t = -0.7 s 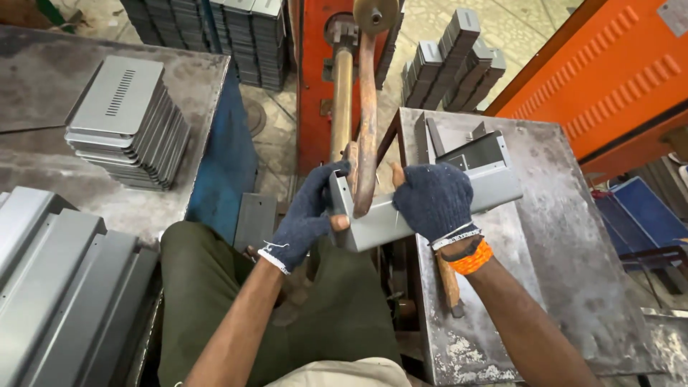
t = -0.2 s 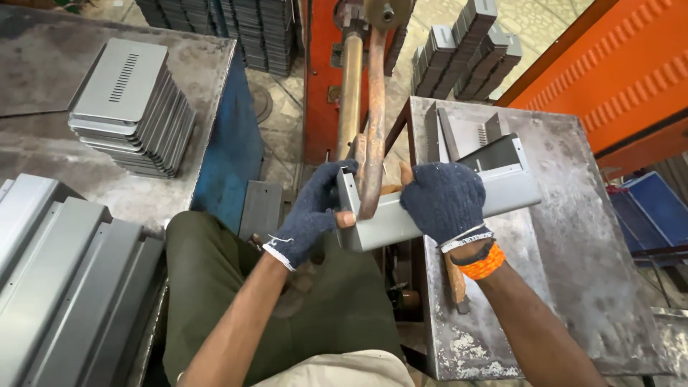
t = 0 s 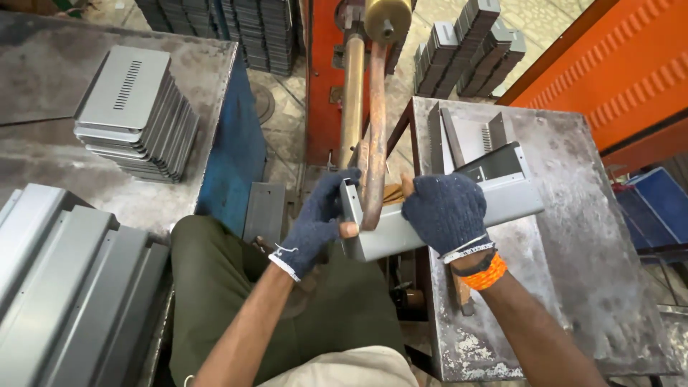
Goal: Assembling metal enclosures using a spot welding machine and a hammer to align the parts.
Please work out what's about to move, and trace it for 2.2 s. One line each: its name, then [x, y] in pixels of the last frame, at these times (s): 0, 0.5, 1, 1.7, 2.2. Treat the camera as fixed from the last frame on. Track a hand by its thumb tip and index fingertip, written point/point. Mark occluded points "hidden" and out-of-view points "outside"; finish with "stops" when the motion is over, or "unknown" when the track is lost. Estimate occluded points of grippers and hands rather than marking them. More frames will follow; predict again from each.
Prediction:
gray metal enclosure: [442, 205] [441, 189] [439, 202] [415, 261] [418, 246]
wooden-handled hammer: [460, 282] [460, 282] [460, 282] [477, 315] [488, 335]
left hand: [366, 214]/[358, 159] [367, 192]/[360, 143] [325, 170]/[360, 159] [339, 235]/[327, 263] [333, 238]/[341, 248]
right hand: [409, 175]/[425, 192] [408, 159]/[421, 178] [411, 170]/[425, 191] [466, 256]/[458, 259] [491, 315]/[489, 305]

